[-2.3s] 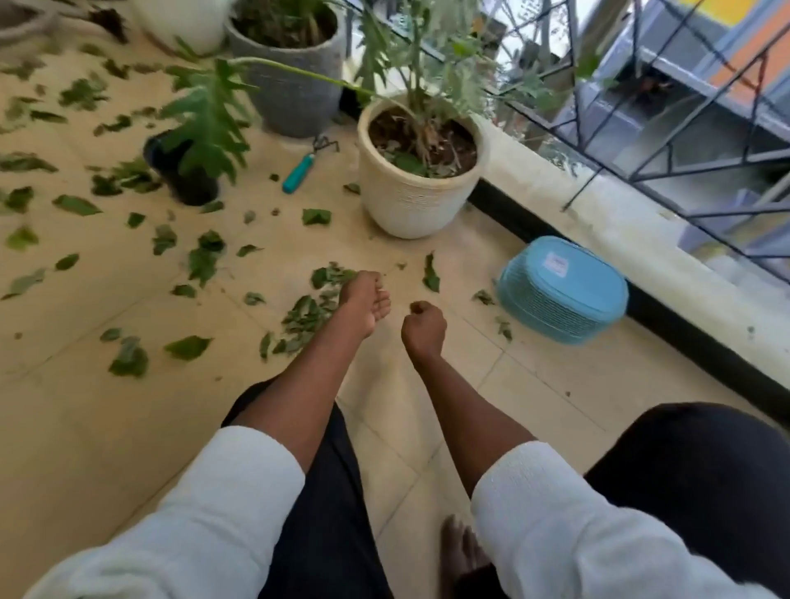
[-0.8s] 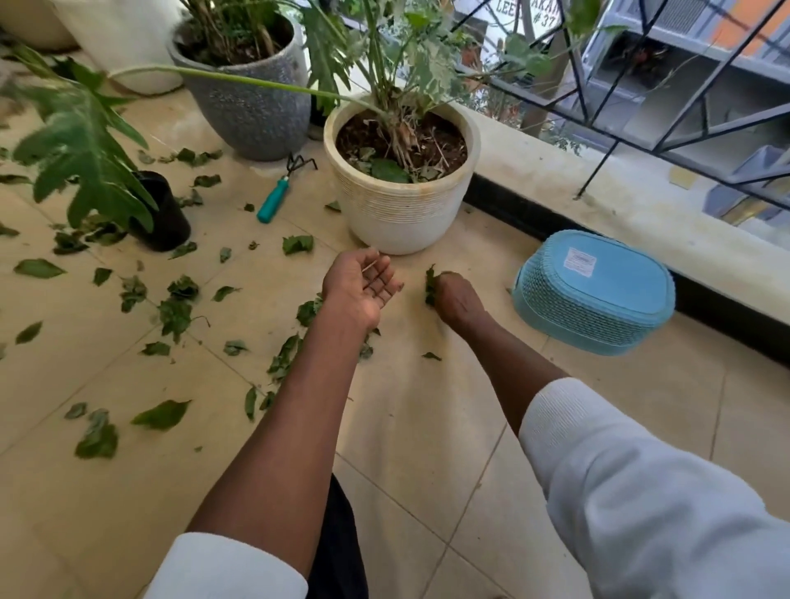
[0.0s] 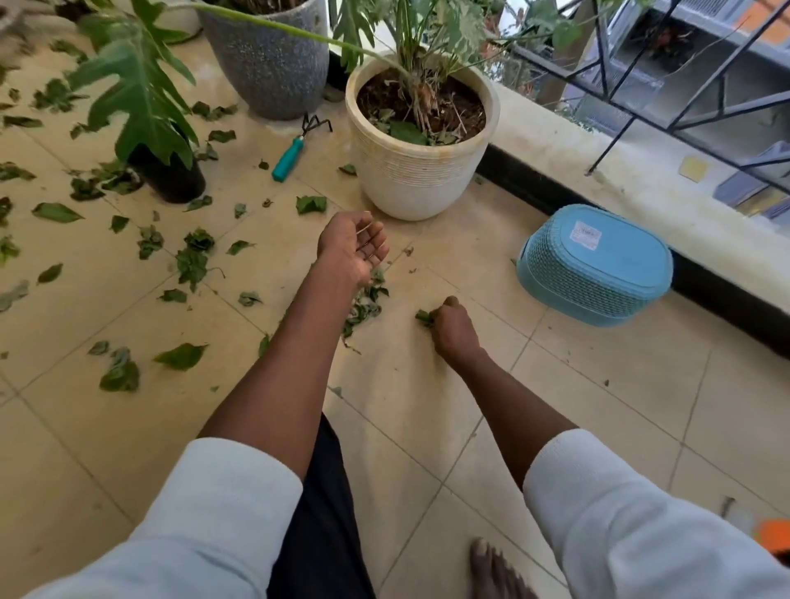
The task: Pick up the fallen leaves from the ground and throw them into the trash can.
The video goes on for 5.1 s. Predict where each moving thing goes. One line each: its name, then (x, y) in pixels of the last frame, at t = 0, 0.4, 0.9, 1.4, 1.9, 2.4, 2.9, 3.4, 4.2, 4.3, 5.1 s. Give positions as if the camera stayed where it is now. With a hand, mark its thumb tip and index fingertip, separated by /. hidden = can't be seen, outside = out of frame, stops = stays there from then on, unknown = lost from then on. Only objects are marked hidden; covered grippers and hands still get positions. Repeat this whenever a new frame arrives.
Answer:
bunch of green leaves: (367, 300) (367, 300) (367, 300) (367, 300) (367, 300) (324, 305) (308, 308) (307, 329) (306, 326) (311, 323) (282, 321)
narrow green leaf: (425, 317) (381, 282) hidden hidden hidden hidden hidden hidden hidden hidden hidden
left hand: (373, 222)/(379, 220) (367, 255)/(375, 279) (335, 313)/(349, 311) (321, 310)/(331, 300) (295, 295)/(304, 291) (271, 323)/(278, 314) (264, 324)/(275, 316) (271, 331)/(278, 324) (295, 320)/(287, 313) (298, 307)/(301, 302) (270, 304)/(288, 296)
right hand: (438, 319)/(436, 323) (381, 308)/(388, 309) (340, 324)/(336, 328) (325, 288)/(330, 297) (382, 247)/(403, 244) (360, 310)/(371, 280) (323, 295)/(324, 254) (343, 337)/(305, 307) (341, 303)/(327, 311) (336, 305)/(325, 317) (300, 313)/(282, 307)

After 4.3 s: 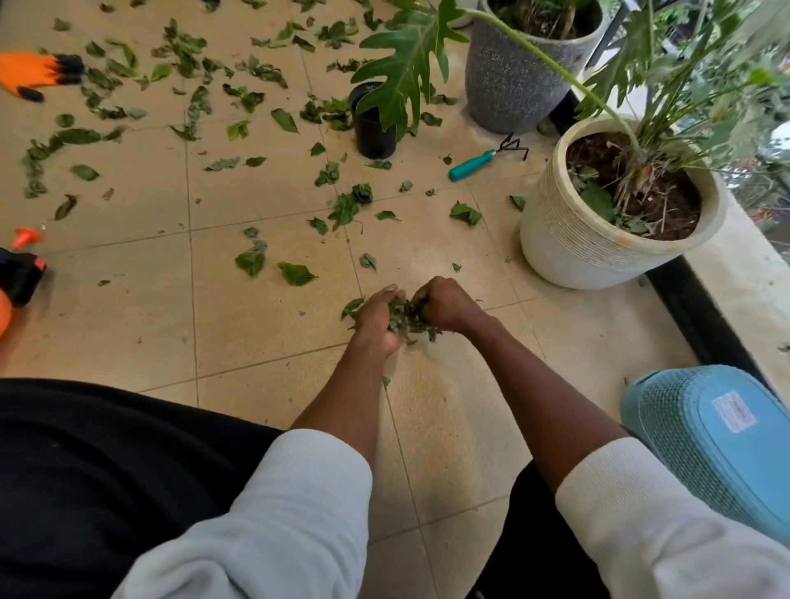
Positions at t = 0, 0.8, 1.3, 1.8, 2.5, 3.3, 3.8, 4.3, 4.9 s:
bunch of green leaves: (405, 315) (387, 300) (393, 311) (356, 301) (297, 311) (304, 309) (329, 311) (336, 323) (322, 321)
left hand: (402, 292)/(407, 290) (383, 277)/(400, 279) (390, 293)/(388, 292) (357, 285)/(352, 285) (307, 296)/(302, 296) (312, 290)/(316, 281) (338, 287)/(343, 280) (353, 302)/(350, 294) (335, 303)/(331, 299)
right hand: (432, 311)/(417, 315) (400, 299)/(390, 285) (443, 299)/(434, 297) (405, 316)/(408, 308) (370, 340)/(351, 321) (360, 324)/(343, 316) (361, 304)/(347, 289) (359, 311)/(360, 301) (374, 383)/(377, 338)

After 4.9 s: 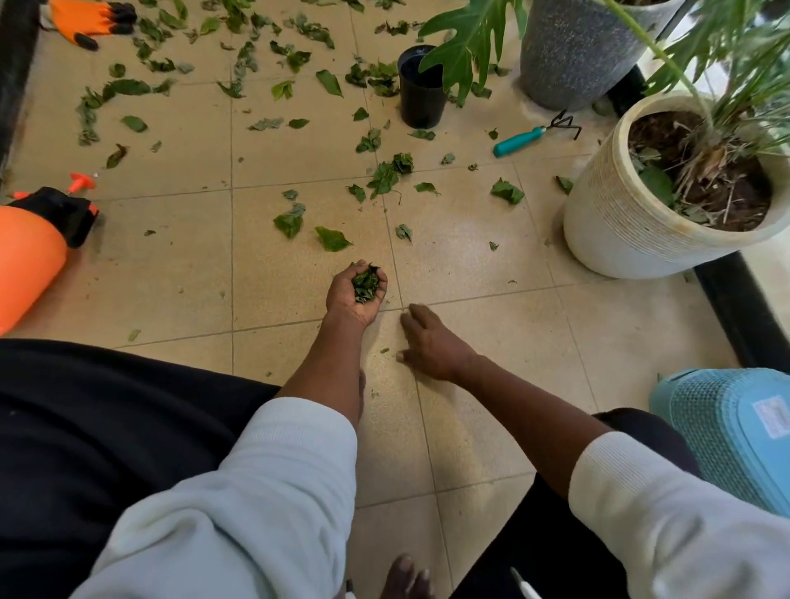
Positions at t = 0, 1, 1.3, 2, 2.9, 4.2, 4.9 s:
bunch of green leaves: (365, 283) (326, 294) (310, 292) (330, 299) (345, 236) (426, 177) (465, 170)
left hand: (371, 271)/(368, 266) (328, 283)/(324, 279) (315, 280)/(309, 276) (333, 288)/(331, 280) (351, 228)/(348, 222) (433, 171)/(432, 162) (470, 156)/(474, 151)
right hand: (402, 353)/(408, 311) (382, 353)/(382, 347) (379, 287)/(373, 282) (360, 283)/(361, 270) (420, 232)/(411, 222) (417, 240)/(413, 229) (485, 224)/(487, 202)

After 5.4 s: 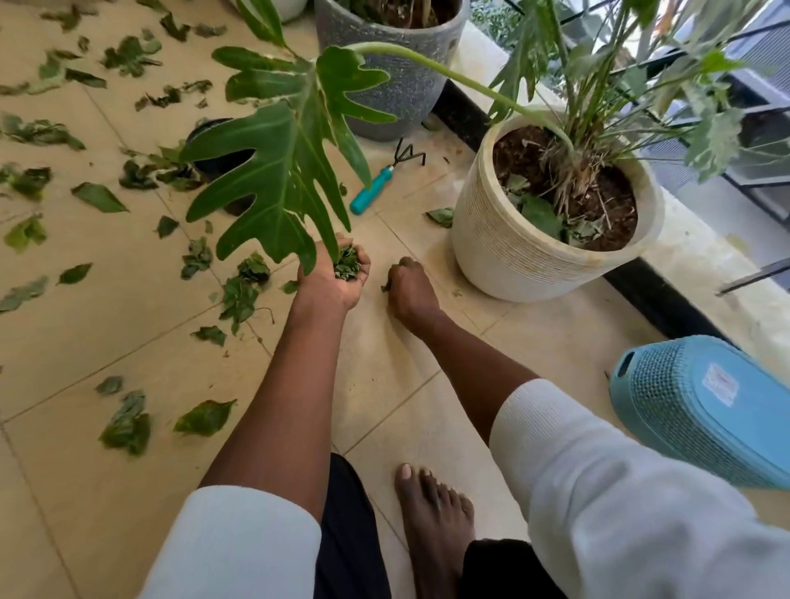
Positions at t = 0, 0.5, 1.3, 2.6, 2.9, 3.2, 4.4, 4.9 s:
bunch of green leaves: (347, 262) (361, 257) (374, 266) (284, 284) (202, 301) (153, 319) (131, 305) (112, 312)
small green leaf: (439, 217) (414, 229) hidden hidden hidden hidden hidden hidden
left hand: (351, 247)/(349, 239) (364, 238)/(362, 230) (386, 250)/(380, 238) (278, 271)/(275, 259) (193, 272)/(200, 274) (133, 290)/(163, 283) (115, 279)/(125, 289) (96, 288)/(104, 297)
right hand: (392, 280)/(394, 276) (421, 226)/(428, 220) (439, 301)/(437, 302) (305, 286)/(293, 277) (220, 291)/(207, 290) (172, 310)/(187, 293) (241, 307)/(244, 295) (205, 358)/(195, 343)

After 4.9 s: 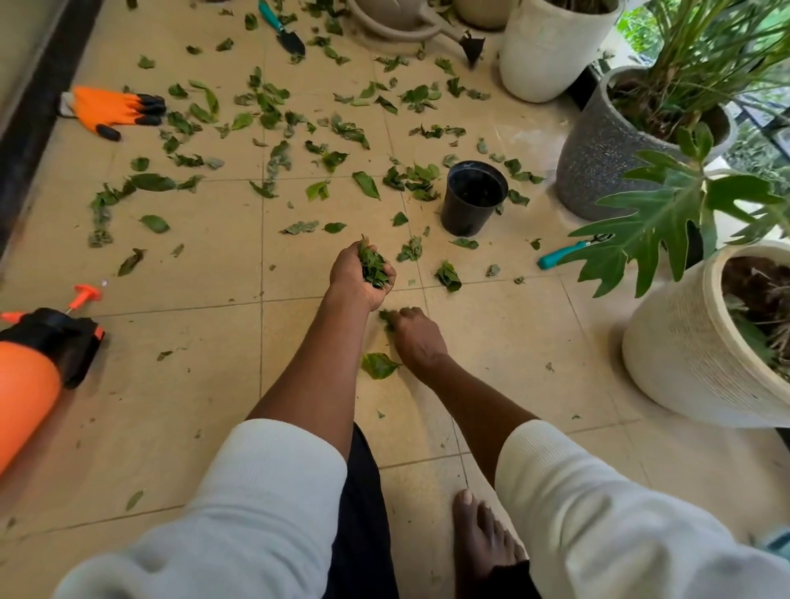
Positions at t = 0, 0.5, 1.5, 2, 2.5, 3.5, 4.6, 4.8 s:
bunch of green leaves: (373, 264) (372, 264) (386, 268) (386, 266) (386, 266) (305, 272) (236, 274) (220, 279)
broad green leaf: (379, 364) (379, 364) (379, 364) (379, 364) (379, 364) (360, 371) (312, 328) (313, 326)
left hand: (371, 245)/(377, 252) (371, 246)/(377, 252) (385, 248)/(391, 254) (385, 247)/(391, 253) (385, 247)/(392, 253) (303, 252)/(310, 258) (229, 253)/(239, 258) (213, 258)/(223, 263)
right hand: (393, 324)/(389, 310) (410, 309)/(410, 312) (423, 306)/(426, 299) (448, 294)/(451, 289) (440, 328)/(441, 330) (369, 373)/(371, 360) (323, 324)/(323, 280) (324, 323)/(326, 321)

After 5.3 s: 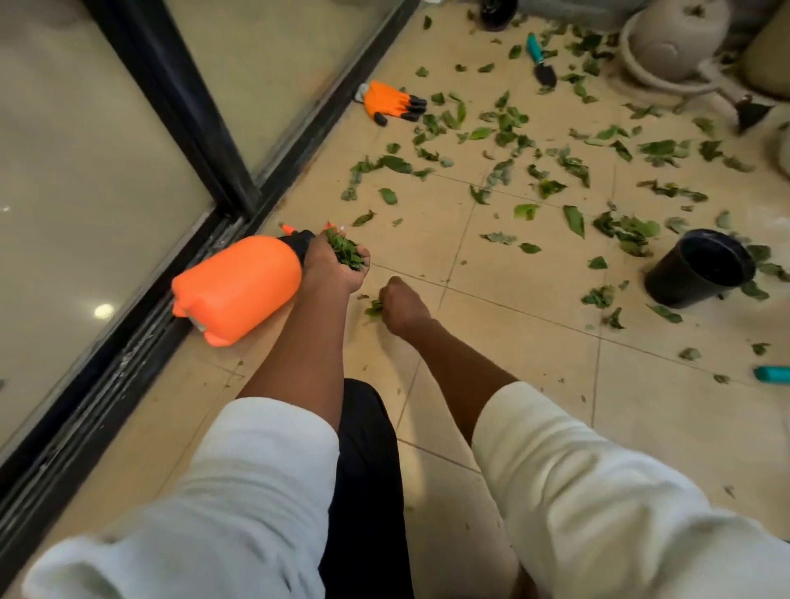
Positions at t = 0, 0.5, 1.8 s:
bunch of green leaves: (346, 249) (307, 246) (477, 249)
left hand: (340, 236)/(346, 238) (299, 232)/(306, 235) (494, 212)/(495, 220)
right hand: (387, 302)/(387, 302) (371, 309)/(366, 302) (477, 249)/(500, 226)

